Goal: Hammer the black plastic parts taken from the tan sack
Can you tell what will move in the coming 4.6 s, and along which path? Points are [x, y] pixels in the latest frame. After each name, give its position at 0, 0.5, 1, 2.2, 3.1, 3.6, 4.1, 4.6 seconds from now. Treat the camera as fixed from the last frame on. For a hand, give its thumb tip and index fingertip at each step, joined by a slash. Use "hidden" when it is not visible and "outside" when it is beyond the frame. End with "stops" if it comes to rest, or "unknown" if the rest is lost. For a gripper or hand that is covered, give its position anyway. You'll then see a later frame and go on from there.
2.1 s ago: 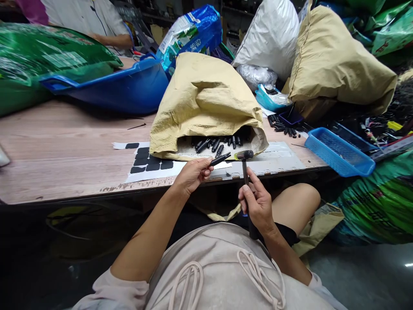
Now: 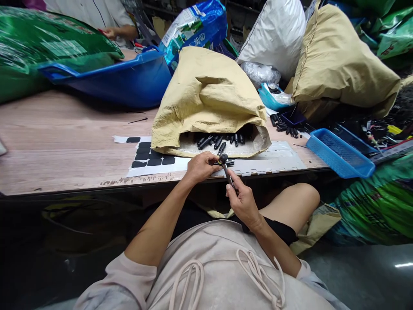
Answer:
small mallet with black handle: [230, 179] [233, 179] [251, 177] [250, 177] [250, 177] [252, 171] [231, 178] [232, 176]
left hand: [219, 167]/[221, 163] [219, 167]/[220, 163] [218, 164]/[219, 163] [236, 207]/[235, 210] [216, 160]/[217, 158] [219, 166]/[217, 163] stops
right hand: [227, 186]/[226, 168] [231, 186]/[230, 168] [244, 180]/[248, 165] [247, 181]/[247, 167] [247, 181]/[246, 168] [248, 181]/[250, 163] [232, 188]/[228, 171] [232, 188]/[228, 170]

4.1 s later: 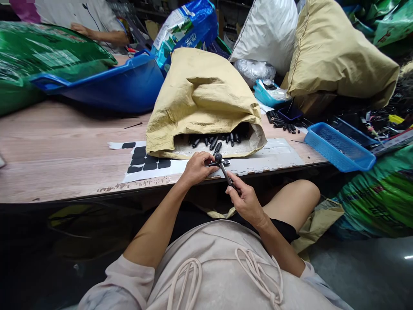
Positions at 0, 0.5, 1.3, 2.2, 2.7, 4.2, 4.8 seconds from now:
small mallet with black handle: [228, 178] [229, 175] [234, 175] [244, 176] [244, 175] [243, 173] [231, 179]
black plastic part: [217, 164] [216, 164] [218, 165] [224, 184] hidden hidden hidden
black plastic part: [217, 148] [217, 148] [217, 148] [217, 148] [217, 148] [216, 165] [215, 163]
left hand: [216, 167]/[215, 164] [218, 167]/[216, 164] [216, 168]/[216, 164] [220, 185]/[223, 181] [222, 200]/[224, 197] [217, 168]/[215, 164] [216, 167]/[216, 163]
right hand: [229, 188]/[225, 171] [229, 188]/[225, 170] [233, 186]/[231, 169] [242, 177]/[244, 165] [242, 178]/[242, 166] [240, 181]/[242, 166] [229, 189]/[226, 171]

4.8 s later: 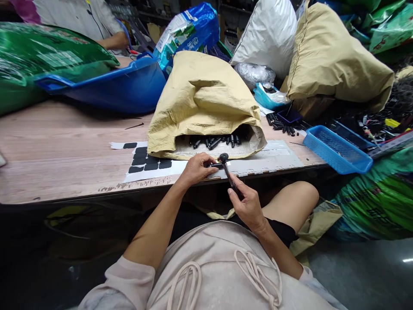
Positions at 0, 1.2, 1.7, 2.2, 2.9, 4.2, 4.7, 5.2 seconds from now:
small mallet with black handle: [230, 180] [246, 175] [246, 175] [246, 176] [245, 175] [226, 178] [229, 177] [240, 172]
black plastic part: [215, 164] [215, 163] [227, 188] hidden hidden hidden hidden hidden
black plastic part: hidden hidden hidden hidden [197, 143] [211, 163] [215, 163] [217, 162]
left hand: [216, 169]/[216, 165] [216, 166]/[214, 167] [225, 190]/[225, 187] [223, 199]/[225, 196] [200, 143]/[198, 144] [213, 166]/[212, 165] stops
right hand: [229, 190]/[226, 172] [244, 185]/[243, 169] [243, 185]/[243, 169] [244, 185]/[243, 169] [243, 185]/[242, 169] [228, 192]/[225, 175] [230, 191]/[227, 174] [238, 184]/[239, 168]

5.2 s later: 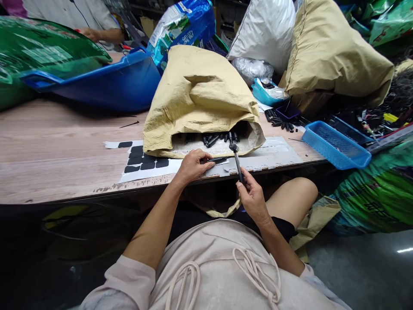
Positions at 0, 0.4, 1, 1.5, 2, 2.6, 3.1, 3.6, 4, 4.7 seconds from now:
small mallet with black handle: [239, 170] [243, 172] [243, 172] [242, 172] [242, 173] [242, 172] [242, 172] [242, 172] [233, 170] [224, 175]
black plastic part: [216, 160] [216, 160] [216, 163] [226, 188] hidden hidden hidden hidden hidden hidden
black plastic part: hidden hidden hidden hidden hidden hidden [211, 142] [212, 158] [212, 162] [210, 161]
left hand: [212, 163]/[212, 161] [212, 161]/[211, 162] [212, 162]/[211, 167] [221, 189]/[224, 188] [224, 197]/[221, 200] [231, 200]/[230, 202] [209, 146]/[208, 145] [210, 163]/[209, 159] stops
right hand: [237, 182]/[238, 166] [240, 182]/[240, 167] [240, 181]/[240, 167] [240, 182]/[239, 168] [240, 182]/[239, 168] [239, 183]/[239, 168] [239, 183]/[239, 168] [235, 182]/[240, 166] [235, 186]/[233, 167] [226, 192]/[222, 174]

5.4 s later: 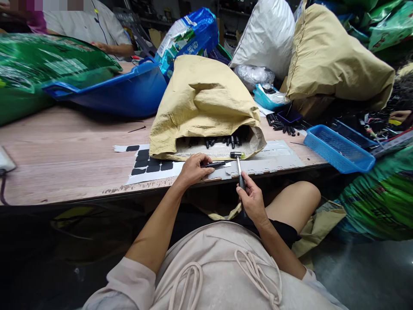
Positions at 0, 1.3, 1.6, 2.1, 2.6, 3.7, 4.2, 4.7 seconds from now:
small mallet with black handle: [241, 177] [239, 177] [238, 178] [239, 177] [239, 177] [226, 178] [228, 178] [236, 175]
black plastic part: hidden hidden hidden [205, 142] [208, 164] [211, 164] stops
left hand: [212, 169]/[210, 165] [227, 201]/[227, 200] [229, 202]/[228, 207] [207, 146]/[202, 145] [205, 169]/[205, 165] [214, 167]/[212, 164] unknown
right hand: [235, 185]/[238, 170] [236, 187]/[237, 172] [235, 187]/[236, 172] [236, 187]/[236, 172] [235, 186]/[236, 172] [227, 195]/[226, 176] [227, 195]/[227, 176] [233, 189]/[236, 171]

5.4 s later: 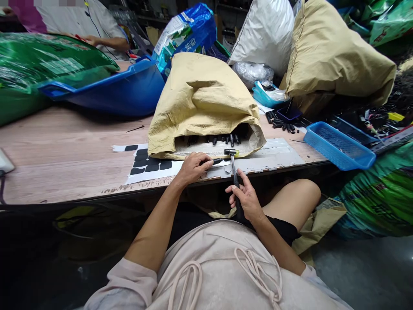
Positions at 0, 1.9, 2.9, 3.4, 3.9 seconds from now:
small mallet with black handle: [235, 175] [236, 177] [234, 172] [225, 180] [232, 176]
left hand: [212, 161]/[210, 166] [193, 140]/[190, 141] [215, 164]/[215, 161] stops
right hand: [230, 185]/[236, 168] [233, 185]/[237, 182] [232, 186]/[231, 182] [226, 192]/[224, 189] [230, 188]/[230, 183]

